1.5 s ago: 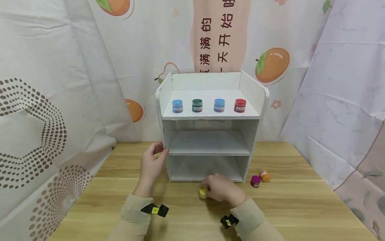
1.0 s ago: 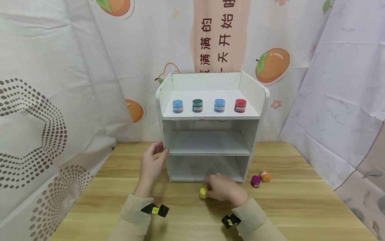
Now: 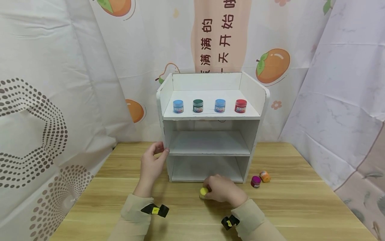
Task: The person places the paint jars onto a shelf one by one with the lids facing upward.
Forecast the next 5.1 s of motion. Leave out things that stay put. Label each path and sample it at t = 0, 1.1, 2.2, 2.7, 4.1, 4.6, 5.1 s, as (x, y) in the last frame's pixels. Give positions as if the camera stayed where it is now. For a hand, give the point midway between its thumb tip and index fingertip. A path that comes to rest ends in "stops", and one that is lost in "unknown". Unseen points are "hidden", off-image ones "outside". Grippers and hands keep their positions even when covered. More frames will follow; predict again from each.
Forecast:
yellow paint jar: (204, 193) (204, 193) (205, 175) (208, 168) (185, 138) (177, 142) (176, 144)
right hand: (209, 197) (208, 196) (209, 176) (212, 170) (187, 139) (179, 142) (178, 144)

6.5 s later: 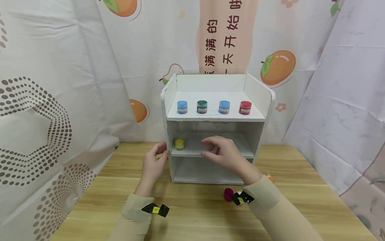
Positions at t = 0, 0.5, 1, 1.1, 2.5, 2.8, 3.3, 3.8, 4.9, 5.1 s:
right hand: (205, 149) (222, 163) (232, 173) (234, 174) (232, 195) (229, 197) (227, 196) (228, 200) stops

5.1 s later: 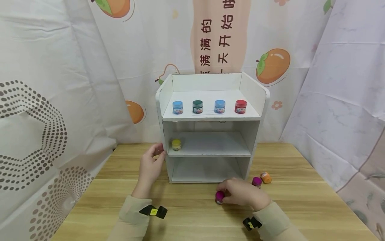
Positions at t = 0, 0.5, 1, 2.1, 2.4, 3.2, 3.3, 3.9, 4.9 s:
magenta paint jar: (220, 197) (220, 197) (221, 195) (222, 175) (220, 171) (206, 142) (204, 140) (197, 141) (195, 144)
right hand: (224, 199) (223, 200) (224, 199) (227, 176) (224, 171) (209, 143) (207, 142) (199, 141) (197, 144)

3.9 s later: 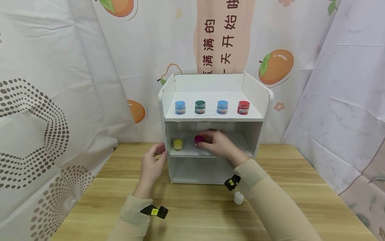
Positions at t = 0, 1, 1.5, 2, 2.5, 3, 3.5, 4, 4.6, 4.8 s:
right hand: (201, 141) (199, 145) (199, 145) (202, 142) (214, 145) (226, 154) (235, 166) (242, 173) (243, 186) (243, 189)

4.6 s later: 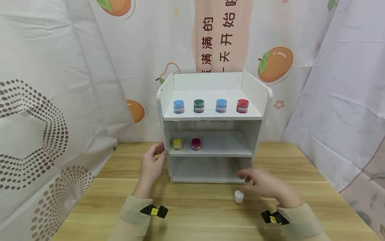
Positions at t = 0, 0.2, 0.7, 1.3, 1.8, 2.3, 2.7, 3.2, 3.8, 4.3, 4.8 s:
right hand: (243, 184) (242, 187) (242, 196) stops

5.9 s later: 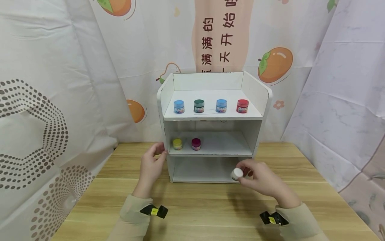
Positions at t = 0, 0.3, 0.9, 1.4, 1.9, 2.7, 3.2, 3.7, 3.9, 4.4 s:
white paint jar: (237, 174) (237, 170) (232, 154) (225, 142) (221, 141) (219, 144) stops
right hand: (242, 177) (242, 173) (237, 155) (230, 143) (225, 141) (223, 144) (223, 143) (223, 143) (224, 142) (233, 146)

